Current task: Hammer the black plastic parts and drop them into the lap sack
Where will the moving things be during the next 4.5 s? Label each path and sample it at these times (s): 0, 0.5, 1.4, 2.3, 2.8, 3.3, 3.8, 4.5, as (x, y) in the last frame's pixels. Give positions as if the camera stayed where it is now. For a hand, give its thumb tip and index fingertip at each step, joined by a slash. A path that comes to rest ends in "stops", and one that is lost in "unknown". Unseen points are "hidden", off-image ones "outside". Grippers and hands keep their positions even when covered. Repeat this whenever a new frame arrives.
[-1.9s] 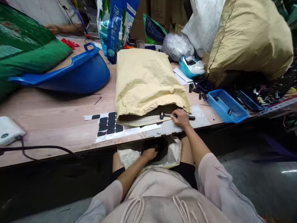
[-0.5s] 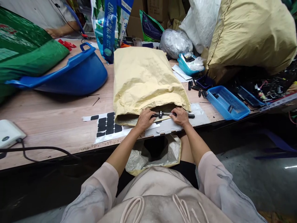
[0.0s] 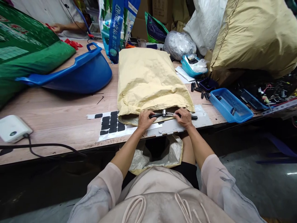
black plastic part: (155, 115) (156, 116) (156, 116) (157, 115) (156, 117) (165, 144) hidden hidden
left hand: (155, 118)/(155, 115) (156, 118)/(156, 115) (157, 118)/(157, 115) (157, 118)/(154, 110) (157, 120)/(157, 117) (166, 146)/(167, 144) (165, 145)/(165, 142) (154, 105)/(156, 101)
right hand: (174, 114)/(174, 115) (172, 112)/(172, 114) (169, 110)/(170, 113) (168, 113)/(169, 115) (173, 113)/(174, 114) stops

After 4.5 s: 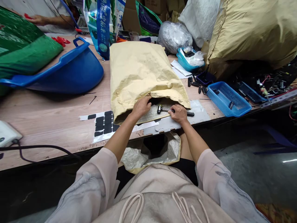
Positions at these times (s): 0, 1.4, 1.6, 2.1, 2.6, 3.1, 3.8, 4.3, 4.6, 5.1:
black plastic part: hidden (153, 111) (154, 112) (154, 111) (153, 111) (154, 115) (159, 146) hidden hidden hidden
left hand: (150, 103)/(152, 99) (152, 113)/(153, 111) (152, 113)/(154, 111) (153, 114)/(153, 111) (153, 114)/(152, 109) (152, 117)/(153, 114) (160, 150)/(161, 147) (166, 151)/(164, 153) (152, 108)/(154, 107) (153, 101)/(152, 100)

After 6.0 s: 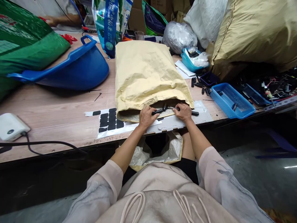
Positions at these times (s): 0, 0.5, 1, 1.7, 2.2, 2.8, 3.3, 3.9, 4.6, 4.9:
black plastic part: (157, 112) (156, 111) (156, 111) (156, 113) (158, 116) (161, 144) hidden hidden hidden hidden
black plastic part: hidden hidden hidden hidden hidden hidden hidden (144, 109) (157, 112) (158, 112)
left hand: (157, 114)/(156, 111) (157, 113)/(157, 111) (158, 113)/(157, 111) (158, 114)/(157, 112) (159, 118)/(159, 116) (163, 145)/(164, 141) (153, 127)/(150, 131) (140, 111)/(144, 108) (157, 115)/(157, 111) (157, 114)/(158, 112)
right hand: (174, 109)/(175, 109) (175, 107)/(173, 107) (170, 109)/(169, 111) (175, 107)/(175, 106) stops

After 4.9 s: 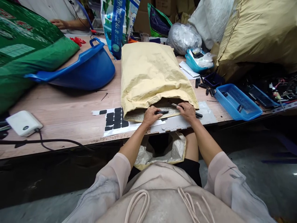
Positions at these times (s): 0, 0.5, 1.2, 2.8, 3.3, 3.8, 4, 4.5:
small hammer with black handle: (186, 110) (182, 110) (178, 112) (184, 109) stops
black plastic part: hidden hidden hidden hidden hidden hidden (155, 99) (157, 111)
left hand: (161, 114)/(161, 112) (161, 114)/(161, 112) (162, 114)/(160, 112) (166, 144)/(165, 141) (164, 114)/(162, 116) (154, 99)/(153, 97) (157, 101)/(155, 99) (157, 113)/(156, 111)
right hand: (178, 106)/(177, 106) (175, 107)/(173, 108) (170, 110)/(169, 111) (177, 108)/(178, 106) stops

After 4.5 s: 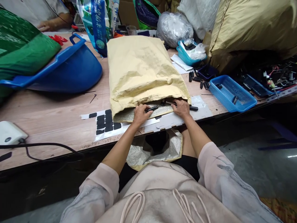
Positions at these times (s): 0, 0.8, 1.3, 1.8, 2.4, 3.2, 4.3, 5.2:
small hammer with black handle: (179, 105) (174, 107) (169, 109) (177, 105) stops
left hand: (151, 112)/(150, 109) (154, 112)/(154, 109) (154, 112)/(153, 111) (154, 113)/(154, 110) (154, 114)/(153, 111) (154, 115)/(152, 113) (163, 142)/(163, 137) (148, 108)/(150, 106)
right hand: (172, 105)/(173, 102) (167, 106)/(164, 106) (162, 108)/(160, 108) (171, 104)/(170, 104) (170, 105)/(170, 105) stops

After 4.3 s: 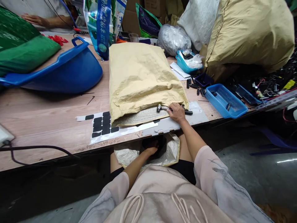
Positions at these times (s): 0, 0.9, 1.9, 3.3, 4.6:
black plastic part: hidden hidden (147, 102) (152, 113) (154, 114)
left hand: (159, 146)/(160, 141) (147, 112)/(149, 110) (147, 104)/(147, 102) (152, 115)/(152, 113) (153, 117)/(153, 114)

